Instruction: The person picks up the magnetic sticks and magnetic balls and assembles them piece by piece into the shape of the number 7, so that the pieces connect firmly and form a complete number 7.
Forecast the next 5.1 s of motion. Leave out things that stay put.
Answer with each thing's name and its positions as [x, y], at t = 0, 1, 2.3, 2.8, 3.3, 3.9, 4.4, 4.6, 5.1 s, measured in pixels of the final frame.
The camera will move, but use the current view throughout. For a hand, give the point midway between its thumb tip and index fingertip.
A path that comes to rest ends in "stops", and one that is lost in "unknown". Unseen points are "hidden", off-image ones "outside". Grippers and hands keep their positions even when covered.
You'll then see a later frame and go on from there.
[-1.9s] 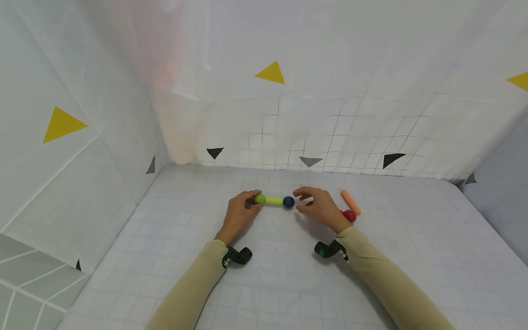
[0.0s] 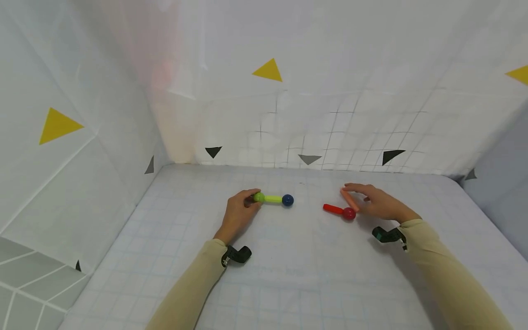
long peach magnetic stick: [350, 201] [351, 200] [353, 194] [344, 194] [335, 197] [326, 203] [313, 208] [308, 210] [299, 215]
right hand: [354, 199] [355, 201] [356, 193] [347, 194] [338, 196] [328, 202] [315, 207] [311, 209] [303, 214]

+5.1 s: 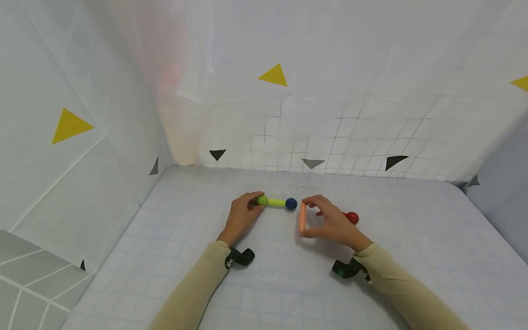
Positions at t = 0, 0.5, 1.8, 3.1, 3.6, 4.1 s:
long peach magnetic stick: [303, 218] [296, 221] [291, 221] stops
left hand: [270, 201] [269, 201] [270, 201] [267, 196] [290, 216] [293, 220]
right hand: [306, 217] [300, 219] [293, 221] stops

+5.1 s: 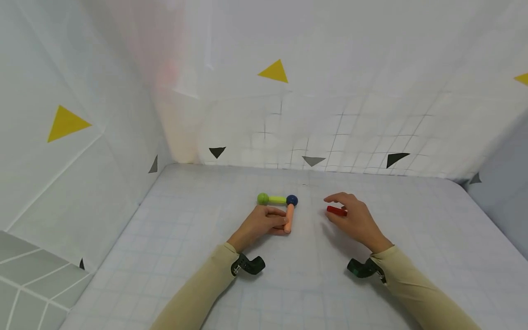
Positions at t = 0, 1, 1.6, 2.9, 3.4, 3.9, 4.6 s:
right hand: [332, 208] [349, 215] [349, 214] [348, 213] [343, 211] [340, 212] [339, 209]

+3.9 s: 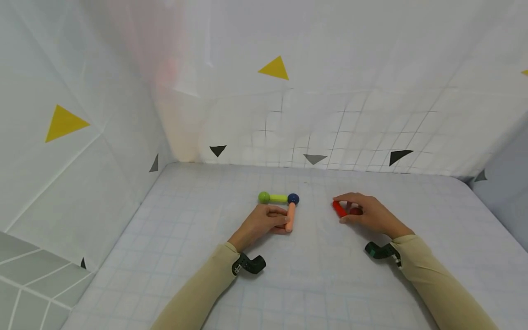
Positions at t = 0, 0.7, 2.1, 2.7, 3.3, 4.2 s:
short red magnetic stick: [339, 209] [339, 206] [324, 211] [317, 215] [305, 225] [295, 236]
right hand: [342, 211] [341, 208] [326, 214] [320, 216] [309, 227] [298, 238]

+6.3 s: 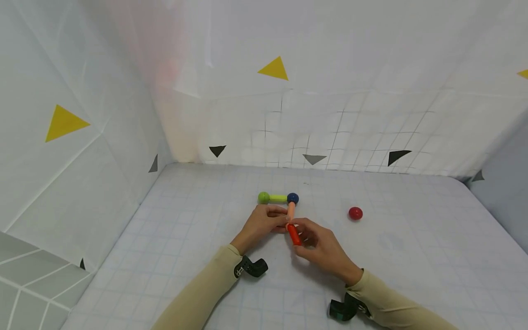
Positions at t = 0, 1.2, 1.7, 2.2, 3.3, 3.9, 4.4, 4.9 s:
short red magnetic stick: [294, 235] [300, 230] [304, 225] [306, 222] [291, 239] stops
right hand: [297, 236] [307, 228] [311, 221] [310, 221] [296, 240] stops

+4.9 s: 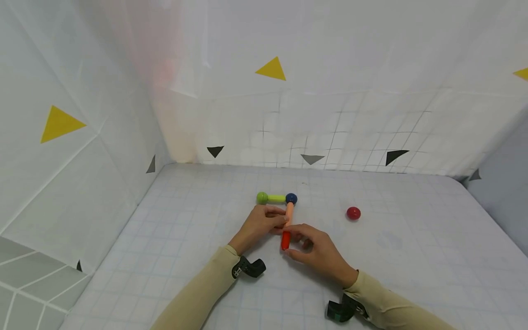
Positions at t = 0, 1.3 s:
left hand: [293, 217] [292, 233]

